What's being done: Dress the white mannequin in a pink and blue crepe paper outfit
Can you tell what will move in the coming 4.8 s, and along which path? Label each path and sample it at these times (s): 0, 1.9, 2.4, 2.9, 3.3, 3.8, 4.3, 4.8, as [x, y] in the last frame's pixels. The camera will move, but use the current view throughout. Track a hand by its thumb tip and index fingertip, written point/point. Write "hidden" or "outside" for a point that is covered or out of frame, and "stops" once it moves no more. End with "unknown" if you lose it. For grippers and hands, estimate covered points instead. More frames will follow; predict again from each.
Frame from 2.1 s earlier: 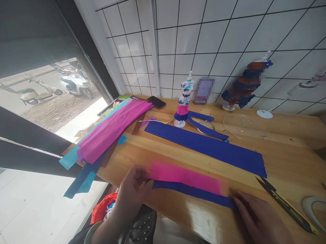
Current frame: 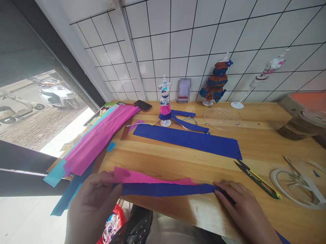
pink and blue crepe paper strip: [155, 184] [135, 156] [162, 141] [159, 152] [160, 154] [163, 156] [166, 157] [152, 145]
right hand: [216, 194]/[214, 185] [204, 191]/[208, 199] [226, 169]/[225, 173] [212, 167]/[210, 169] [213, 169]/[212, 174] [215, 171]/[215, 177] [230, 181]/[227, 181] [248, 167]/[247, 167]

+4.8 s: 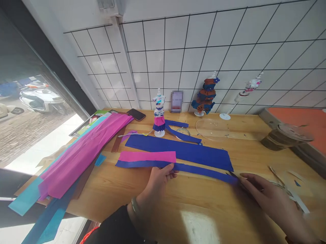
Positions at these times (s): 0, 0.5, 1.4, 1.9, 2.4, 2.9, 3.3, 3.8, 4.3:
pink and blue crepe paper strip: [147, 159] [145, 158] [142, 158] [141, 159] [142, 159] [141, 159] [141, 159] [140, 159] [145, 161]
yellow and black thread snips: [235, 176] [246, 183] [172, 184] [166, 177] [163, 174] [162, 173] [163, 174] [173, 183] hidden
left hand: [176, 164]/[175, 166] [174, 162]/[173, 163] [169, 161]/[173, 161] [169, 162]/[172, 166] [168, 161]/[171, 169] [168, 161]/[171, 167] [168, 161]/[170, 169] [166, 161]/[169, 159] [168, 163]/[171, 162]
right hand: [241, 180]/[240, 180] [256, 198]/[249, 190] [178, 178]/[170, 185] [175, 172]/[168, 184] [173, 171]/[168, 184] [173, 171]/[167, 183] [173, 171]/[168, 185] [180, 181]/[176, 186] unknown

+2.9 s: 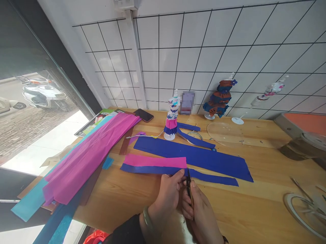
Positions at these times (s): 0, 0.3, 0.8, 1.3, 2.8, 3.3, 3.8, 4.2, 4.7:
pink and blue crepe paper strip: [154, 165] [154, 165] [153, 165] [159, 167] [212, 182] [204, 186] [168, 184] [147, 172] [193, 200]
yellow and black thread snips: [190, 188] [189, 188] [201, 199] hidden [224, 226] [224, 226] [221, 212] [220, 207] [240, 192]
left hand: [185, 169]/[188, 175] [185, 169]/[187, 177] [183, 169]/[185, 166] [186, 172]/[187, 170] [169, 160]/[172, 157] [164, 156]/[163, 156] [150, 149]/[152, 148] [150, 139]/[151, 139] [223, 187]/[217, 182]
right hand: [192, 181]/[184, 193] [192, 181]/[186, 195] [200, 193]/[193, 196] unknown

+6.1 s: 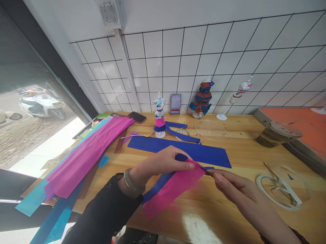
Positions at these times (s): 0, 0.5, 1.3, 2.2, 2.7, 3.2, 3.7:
pink and blue crepe paper strip: [172, 183] [172, 183] [172, 184] [171, 177] [181, 159] [168, 153] [170, 149]
yellow and black thread snips: [209, 172] [206, 171] [204, 171] [226, 188] [248, 201] [248, 201] hidden
left hand: [198, 167]/[197, 170] [198, 169]/[195, 171] [198, 170]/[198, 173] [186, 151]/[186, 153] [185, 133]/[188, 135] [141, 127]/[143, 126] [141, 136]/[142, 134]
right hand: [212, 175]/[202, 174] [212, 175]/[203, 176] [210, 176]/[198, 171] [228, 193]/[224, 190] [202, 189]/[205, 165] [190, 171]/[191, 154] [200, 155]/[203, 152]

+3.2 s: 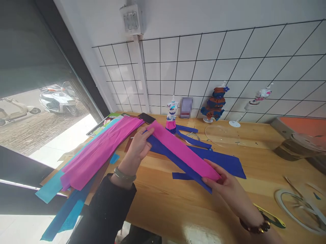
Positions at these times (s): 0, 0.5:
left hand: [156, 128]/[157, 127] [153, 136]/[154, 135]
right hand: [203, 176]/[203, 160] [214, 161]/[217, 159]

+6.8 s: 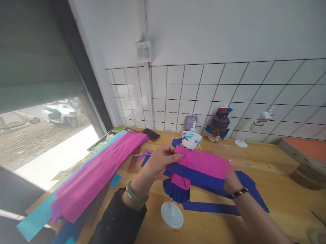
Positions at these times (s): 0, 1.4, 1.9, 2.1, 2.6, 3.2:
pink and blue crepe paper strip: [202, 169] [193, 167] [193, 166] [198, 171] [195, 169] [195, 169]

